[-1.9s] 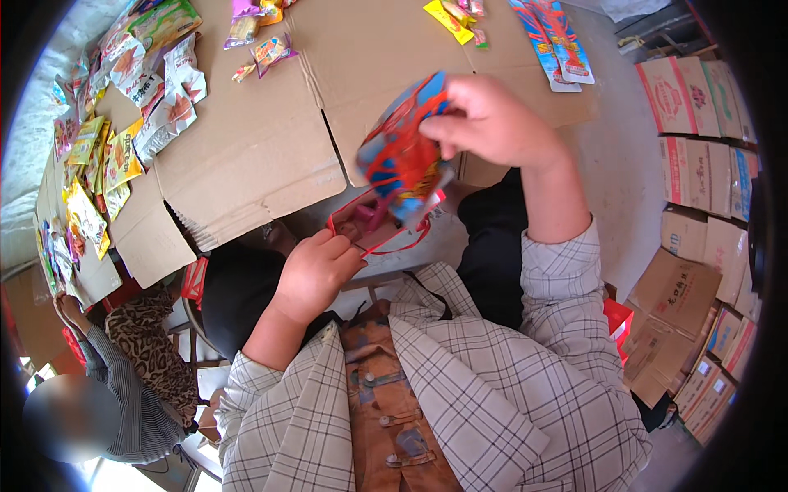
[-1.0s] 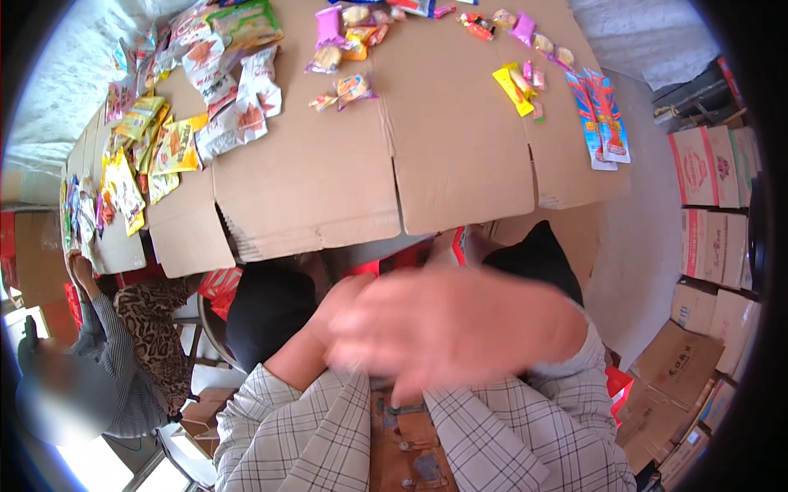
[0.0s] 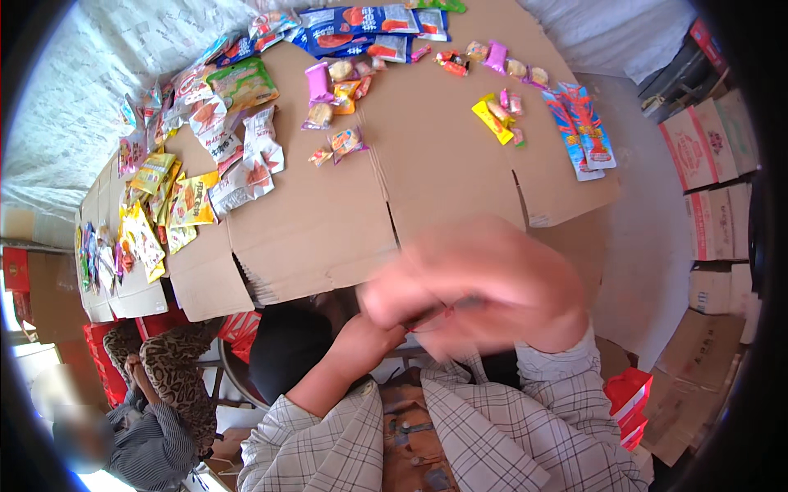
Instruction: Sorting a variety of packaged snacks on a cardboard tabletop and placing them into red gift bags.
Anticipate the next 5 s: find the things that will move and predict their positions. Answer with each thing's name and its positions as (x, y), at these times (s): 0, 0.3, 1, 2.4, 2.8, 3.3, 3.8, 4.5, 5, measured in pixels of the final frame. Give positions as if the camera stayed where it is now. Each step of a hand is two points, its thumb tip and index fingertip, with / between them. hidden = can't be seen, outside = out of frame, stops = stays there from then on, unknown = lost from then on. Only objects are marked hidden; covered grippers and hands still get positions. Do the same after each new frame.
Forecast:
red gift bag: (425, 320) (423, 297) (416, 320) (403, 322) (404, 309) (407, 345) (400, 384) (390, 381) (392, 366)
dark blue snack pouch: (379, 20) (379, 20) (379, 20) outside (459, 1) (446, 317) (401, 362) (387, 383) hidden
green and yellow snack pouch: (441, 5) (441, 5) (441, 5) (415, 4) (410, 55) (430, 355) (368, 394) hidden hidden
left hand: (395, 341)/(395, 337) (397, 344)/(396, 336) (385, 345)/(388, 340) (389, 335)/(391, 329) (385, 347)/(388, 340) (379, 372)/(373, 370) (372, 409)/(366, 408) (372, 415)/(366, 415) (374, 406)/(370, 403)
right hand: (434, 338)/(407, 312) (395, 215)/(387, 191) (419, 45)/(395, 4) (445, 3)/(446, 4) (476, 30)/(473, 24) (475, 327)/(477, 321) (435, 371)/(426, 359) (417, 372)/(423, 370) (412, 370)/(416, 364)

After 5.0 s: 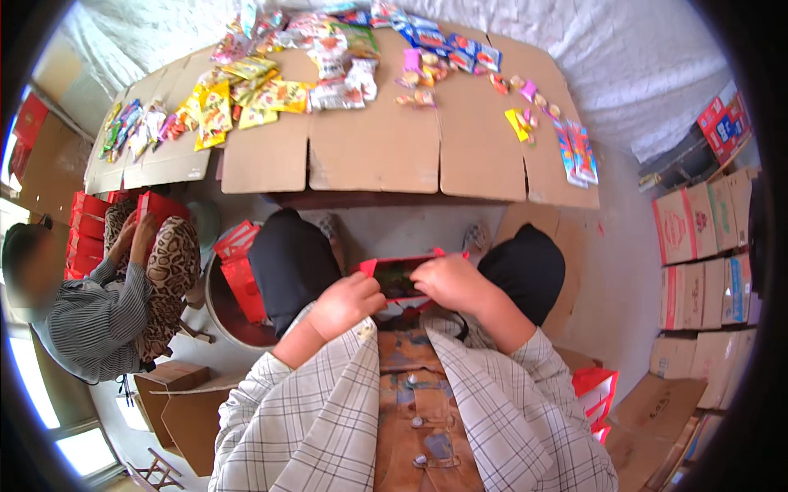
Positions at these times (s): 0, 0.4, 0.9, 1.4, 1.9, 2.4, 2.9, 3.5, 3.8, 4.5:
red gift bag: (404, 276) (398, 278) (411, 277) (399, 251) (414, 259) (411, 272) (405, 271) (401, 273) (405, 265) (425, 270)
white snack packet: (336, 96) (336, 96) (336, 96) (353, 149) (402, 254) (408, 273) hidden hidden hidden hidden
left hand: (376, 312)/(375, 306) (380, 299)/(381, 295) (394, 304)/(397, 299) (391, 288)/(391, 281) (390, 293)/(389, 287) (387, 305)/(392, 295) (388, 304)/(390, 297) (391, 298)/(393, 293) (392, 294)/(393, 288) (384, 284)/(385, 266)
right hand: (419, 286)/(422, 284) (419, 257)/(415, 245) (338, 128)/(330, 101) (374, 157)/(360, 140) (429, 252)/(421, 245) (427, 277)/(426, 275) (397, 283)/(398, 291) (412, 301)/(408, 288) (432, 289)/(425, 286) (441, 285)/(441, 288)

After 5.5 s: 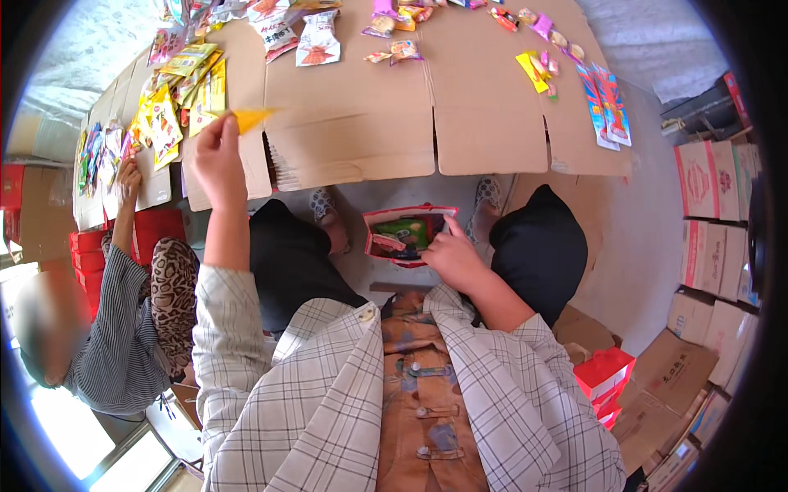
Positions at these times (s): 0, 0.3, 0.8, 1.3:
red gift bag: (408, 234) (409, 238) (425, 252) (424, 254)
yellow snack packet: (248, 119) (368, 202) (440, 252) (432, 259)
left hand: (233, 121)/(234, 118) (354, 242)/(363, 230) (399, 274)/(411, 265) (400, 262)/(407, 260)
right hand: (435, 260)/(434, 264) (437, 262)/(434, 264) (443, 270)/(440, 268) (445, 277)/(445, 272)

